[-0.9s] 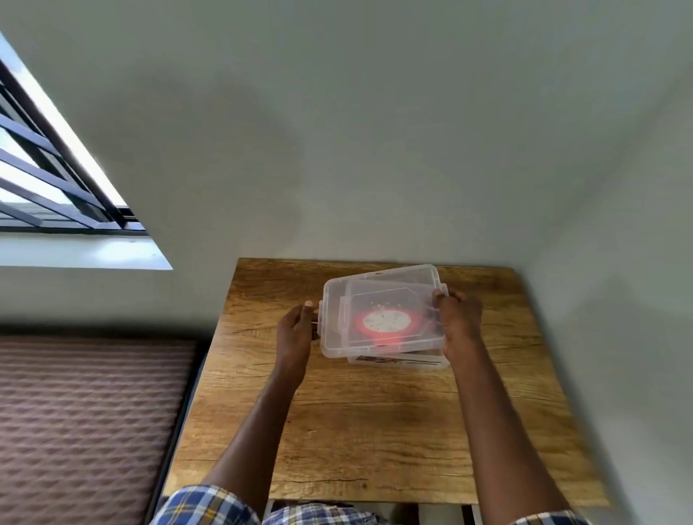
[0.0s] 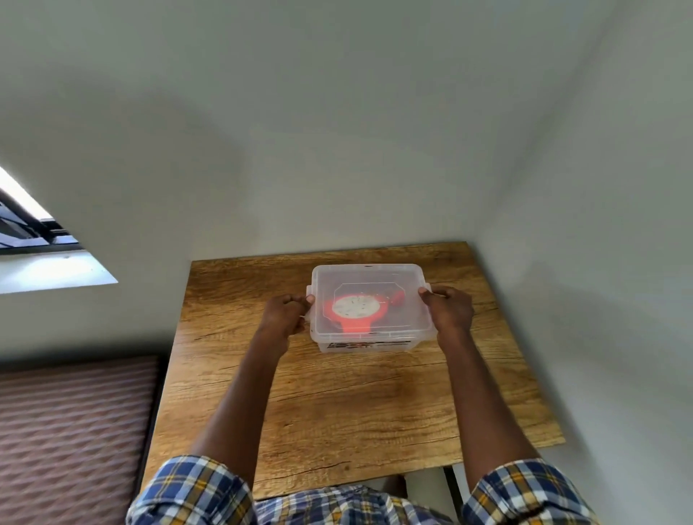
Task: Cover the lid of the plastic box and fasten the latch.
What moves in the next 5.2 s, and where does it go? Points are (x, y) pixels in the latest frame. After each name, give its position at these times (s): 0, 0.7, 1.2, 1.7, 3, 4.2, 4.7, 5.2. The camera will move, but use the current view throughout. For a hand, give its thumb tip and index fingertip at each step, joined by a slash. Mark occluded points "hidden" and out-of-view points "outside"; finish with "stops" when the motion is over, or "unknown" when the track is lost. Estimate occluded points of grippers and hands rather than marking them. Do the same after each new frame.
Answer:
clear plastic lid: (369, 302) (368, 302) (367, 301) (366, 298) (364, 299) (339, 287) (337, 290) (347, 292)
clear plastic box with red latches: (368, 317) (368, 317) (368, 317) (368, 317) (369, 310) (342, 298) (338, 301) (344, 303)
left hand: (312, 298)/(310, 304) (315, 299)/(317, 311) (316, 297)/(303, 273) (350, 296)/(340, 273) (316, 306)/(319, 326) (282, 294)/(276, 300) (288, 290)/(276, 294) (400, 267)/(402, 259)
right hand: (420, 288)/(430, 288) (430, 292)/(422, 298) (411, 290)/(428, 276) (362, 288)/(372, 263) (293, 293)/(296, 293) (258, 273)/(273, 278) (372, 274)/(385, 253) (395, 295)/(396, 294)

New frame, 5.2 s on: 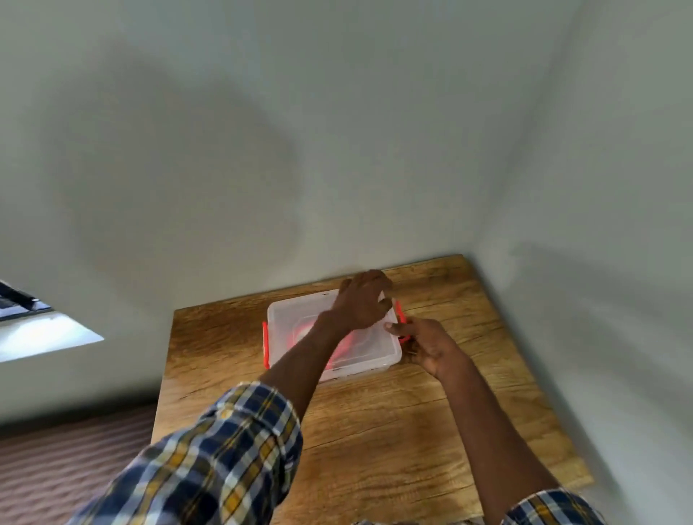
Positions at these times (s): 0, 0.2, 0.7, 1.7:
clear plastic lid: (332, 333) (337, 334) (334, 334) (209, 347)
clear plastic box with red latches: (334, 341) (338, 343) (336, 343) (214, 355)
red alarm clock: (323, 340) (331, 344) (333, 343) (238, 354)
left hand: (387, 298)/(390, 288) (387, 291)/(395, 291) (384, 292)/(395, 288) (164, 347)/(184, 358)
right hand: (383, 333)/(387, 329) (386, 319)/(395, 309) (393, 314)/(400, 315) (230, 330)/(241, 312)

